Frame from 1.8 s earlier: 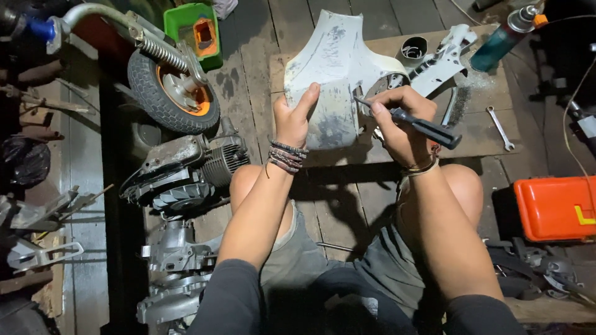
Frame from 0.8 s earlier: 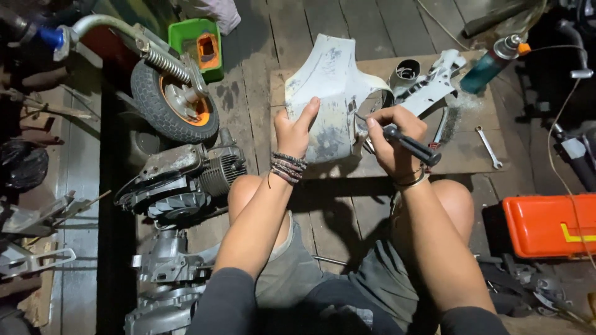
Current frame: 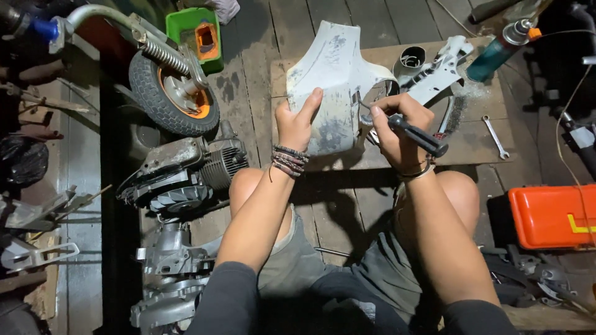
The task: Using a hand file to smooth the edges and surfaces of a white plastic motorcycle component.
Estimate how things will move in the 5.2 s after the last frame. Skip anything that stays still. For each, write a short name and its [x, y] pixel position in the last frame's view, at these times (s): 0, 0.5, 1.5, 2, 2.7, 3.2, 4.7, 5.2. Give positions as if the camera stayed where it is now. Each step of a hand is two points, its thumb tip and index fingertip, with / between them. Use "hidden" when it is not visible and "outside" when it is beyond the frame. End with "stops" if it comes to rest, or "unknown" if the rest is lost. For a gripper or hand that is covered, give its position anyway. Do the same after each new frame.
left hand: [319, 90]/[317, 94] [322, 93]/[320, 99] [325, 91]/[321, 101] [324, 93]/[321, 99] [325, 93]/[321, 100] [330, 91]/[324, 105] [330, 91]/[323, 108] [333, 89]/[323, 112]

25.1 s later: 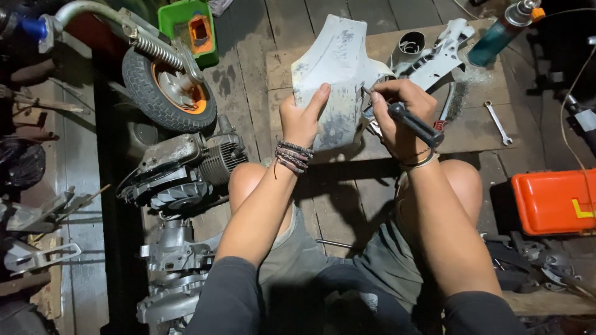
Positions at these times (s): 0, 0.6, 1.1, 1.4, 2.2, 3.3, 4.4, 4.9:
left hand: [331, 84]/[325, 98] [329, 84]/[324, 95] [320, 86]/[317, 93] [324, 82]/[321, 87] [320, 87]/[317, 91] [319, 85]/[316, 95] [328, 84]/[321, 97] [325, 85]/[321, 96]

